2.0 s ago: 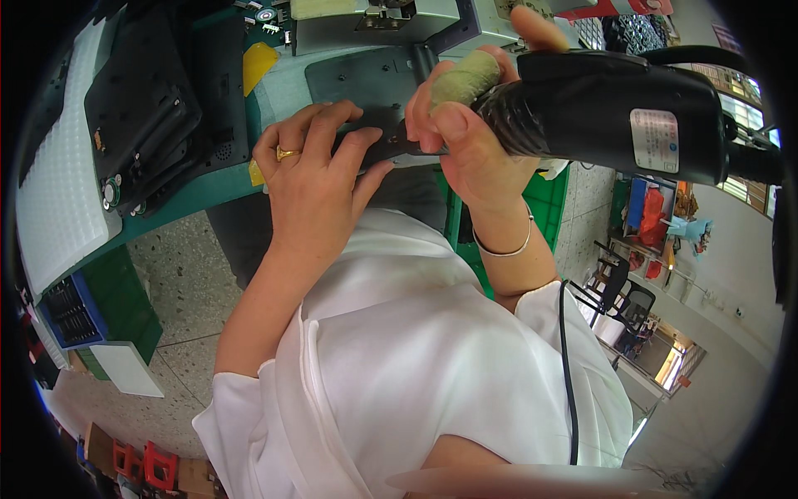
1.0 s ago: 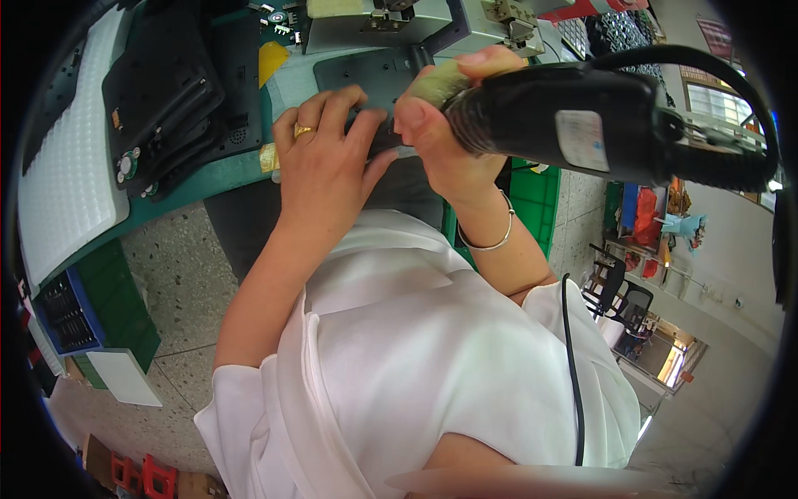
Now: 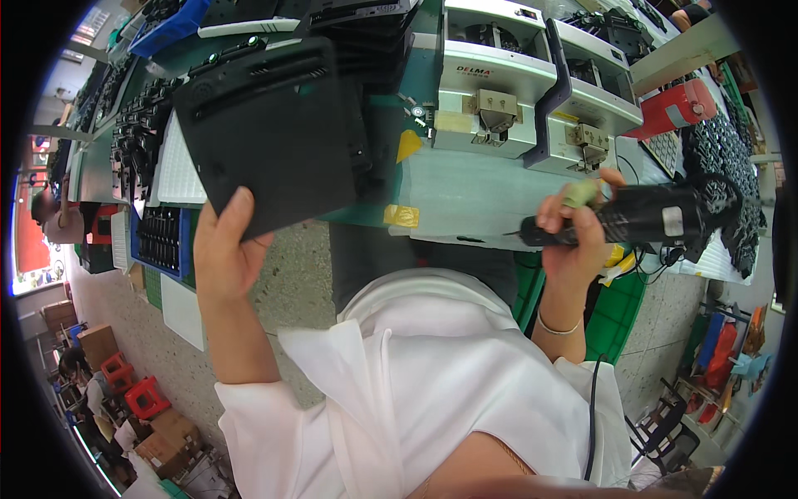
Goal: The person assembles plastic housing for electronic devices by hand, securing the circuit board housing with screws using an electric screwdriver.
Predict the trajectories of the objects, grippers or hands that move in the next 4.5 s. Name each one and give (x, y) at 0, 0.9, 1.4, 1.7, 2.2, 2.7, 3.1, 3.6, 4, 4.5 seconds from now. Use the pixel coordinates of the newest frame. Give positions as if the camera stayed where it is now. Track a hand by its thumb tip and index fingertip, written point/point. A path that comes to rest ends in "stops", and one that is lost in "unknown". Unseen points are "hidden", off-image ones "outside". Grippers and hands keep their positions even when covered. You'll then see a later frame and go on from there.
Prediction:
black electric screwdriver: (627, 218) (436, 157) (454, 162) (486, 186) (517, 204) (610, 229) (618, 232) (656, 184) (636, 145) (617, 106)
black plastic housing plate: (272, 137) (324, 133) (343, 130) (364, 142) stops
stack of black housing plates: (364, 156) (329, 155) (342, 149) (358, 153) (365, 148) stops
black plastic housing plate: (237, 50) (237, 50) (237, 50) (237, 50) (237, 50) (240, 70) (238, 71) (228, 73) (236, 74) (237, 72)
left hand: (236, 199)/(264, 159) (306, 165)/(286, 119) (323, 171)/(301, 114) (338, 184)/(320, 127) (298, 142)/(260, 100) (269, 72)/(216, 71) (269, 74)/(216, 69) (250, 52)/(206, 44) (259, 52)/(216, 34) (260, 48)/(217, 30)
right hand: (585, 211)/(604, 170) (392, 218)/(376, 137) (400, 217)/(393, 133) (421, 226)/(421, 144) (435, 227)/(455, 138) (539, 230)/(563, 164) (562, 225)/(583, 169) (608, 174)/(650, 110) (563, 99)/(566, 102) (531, 105)/(585, 61)

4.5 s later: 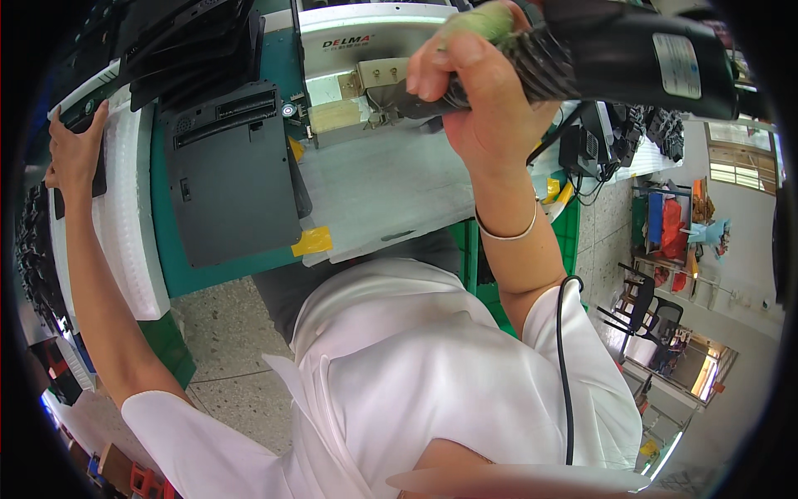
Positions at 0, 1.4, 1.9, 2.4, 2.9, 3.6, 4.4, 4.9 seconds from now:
black electric screwdriver: (580, 62) (614, 197) (590, 182) (597, 197) (600, 208) (596, 198) (576, 186) (579, 188)
black plastic housing plate: (87, 147) (406, 194) (386, 191) (392, 195) (394, 196) (391, 194) (383, 191) (382, 192)
left hand: (101, 107)/(57, 111) (420, 225)/(441, 162) (413, 230)/(436, 213) (423, 218)/(428, 200) (431, 224)/(430, 212) (425, 229)/(427, 210) (415, 234)/(434, 217) (411, 234)/(433, 215)
right hand: (442, 74)/outside (557, 177)/(554, 170) (523, 173)/(538, 121) (546, 185)/(563, 132) (558, 197)/(596, 129) (545, 201)/(585, 108) (484, 185)/(517, 138) (476, 184)/(526, 131)

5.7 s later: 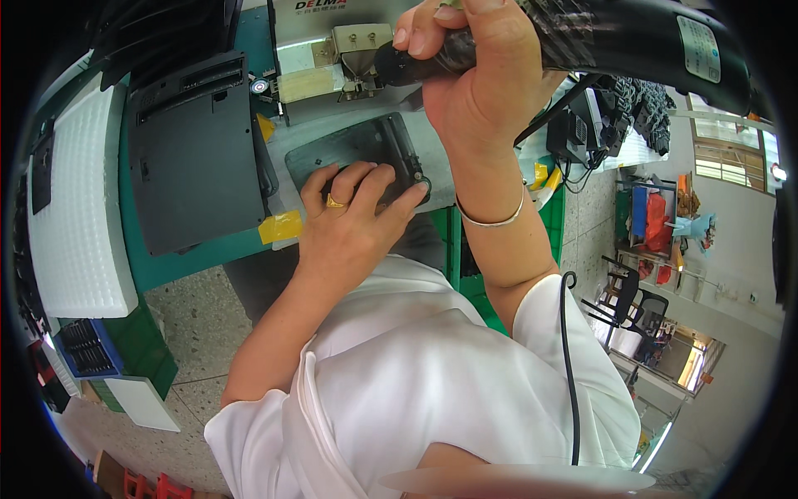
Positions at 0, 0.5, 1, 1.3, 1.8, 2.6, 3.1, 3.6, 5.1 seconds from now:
black electric screwdriver: (586, 37) (451, 60) (601, 183) (593, 181) (580, 203) (660, 146) (649, 122) (626, 98) (539, 197)
right hand: outside outside (529, 182)/(571, 102) (513, 184)/(556, 99) (478, 203)/(528, 148) (632, 99)/(666, 80) (605, 65)/(637, 48) (610, 57)/(633, 19) (423, 199)/(479, 137)

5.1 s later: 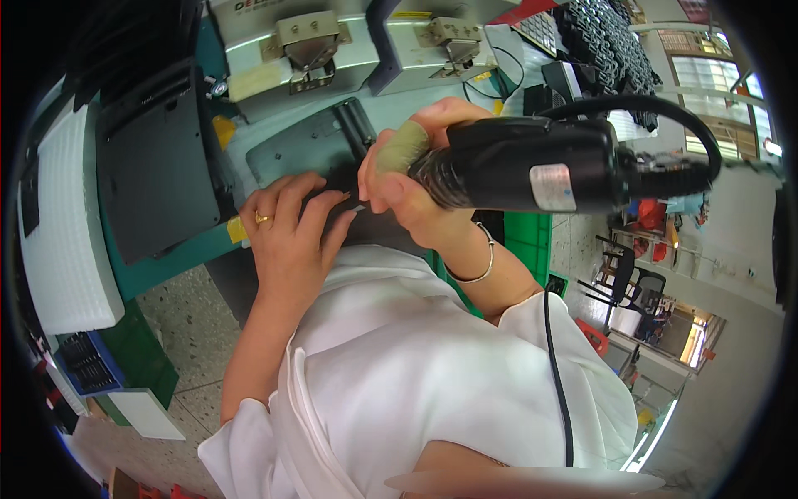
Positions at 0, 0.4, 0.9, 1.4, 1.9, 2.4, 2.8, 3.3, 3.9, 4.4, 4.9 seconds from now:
black electric screwdriver: (505, 168) (639, 118) (631, 88) (629, 84) (620, 64) (523, 151) (492, 165) (479, 197) (638, 200) (585, 166) (557, 131)
black plastic housing plate: (318, 160) (322, 157) (321, 157) (320, 157) (320, 157) (321, 158) (323, 159) (321, 153) (357, 184) (131, 169) (156, 164)
right hand: (380, 180)/(432, 109) (604, 65)/(634, 49) (579, 30)/(620, 17) (574, 27)/(616, 12) (563, 11)/outside (411, 162)/(460, 54) (352, 191)/(397, 97) (335, 204)/(377, 154) (662, 193)/(685, 164) (548, 155)/(574, 88) (522, 116)/(544, 69)

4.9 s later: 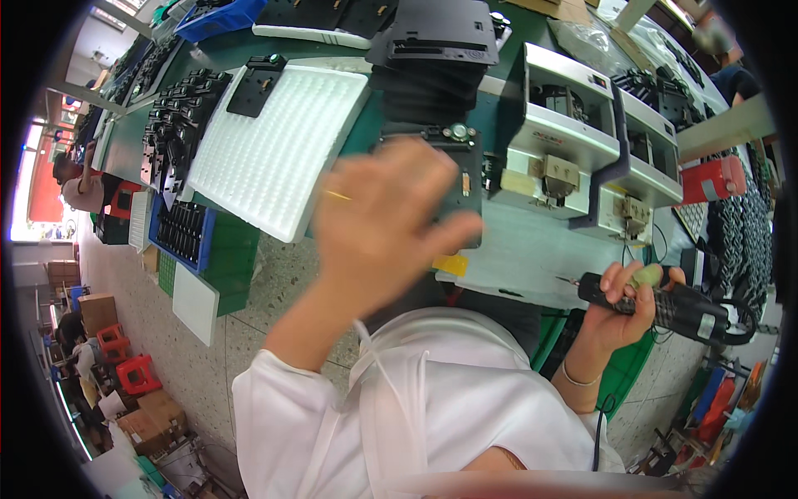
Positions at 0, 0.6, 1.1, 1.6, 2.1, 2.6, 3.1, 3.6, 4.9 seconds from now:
black electric screwdriver: (661, 307) (675, 293) (692, 234) (684, 222) (599, 210) (693, 332) (671, 319) (666, 318) (652, 312)
black plastic housing plate: (256, 86) (261, 80) (247, 86) (226, 90) (371, 311) (525, 266) (524, 256) stops
left hand: (453, 210)/(429, 160) (287, 70)/(248, 49) (272, 62)/(240, 45) (250, 65)/(219, 38) (393, 347)/(361, 261) (532, 305)/(575, 255) (536, 302)/(555, 285) (543, 299)/(548, 298) (528, 303)/(541, 299)
right hand: (646, 289)/(672, 262) (667, 272)/(695, 249) (656, 195)/(656, 186) (618, 178)/(630, 168) (607, 158)/(636, 114) (687, 313)/(718, 287) (649, 298)/(683, 266) (644, 298)/(678, 267) (592, 277)/(632, 259)

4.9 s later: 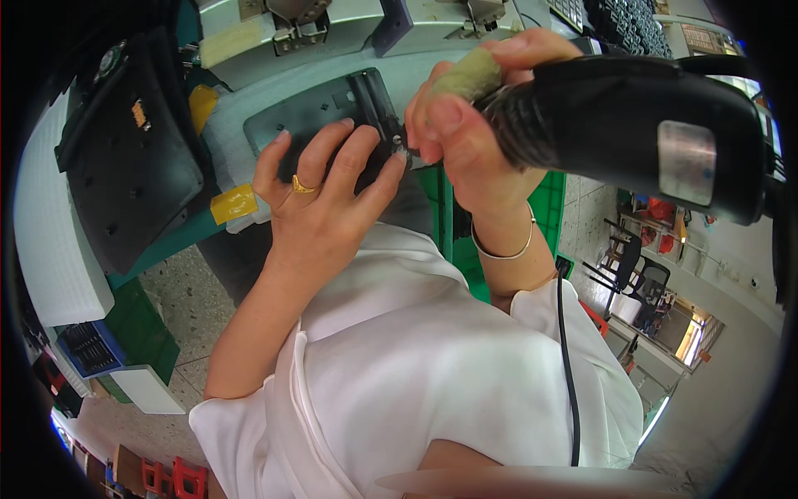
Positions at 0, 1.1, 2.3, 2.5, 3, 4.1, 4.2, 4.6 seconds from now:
black electric screwdriver: (598, 125) outside (641, 88) (639, 85) (642, 99) (653, 115) stops
left hand: (372, 180)/(386, 166) (376, 171)/(398, 146) (371, 178)/(391, 148) unknown

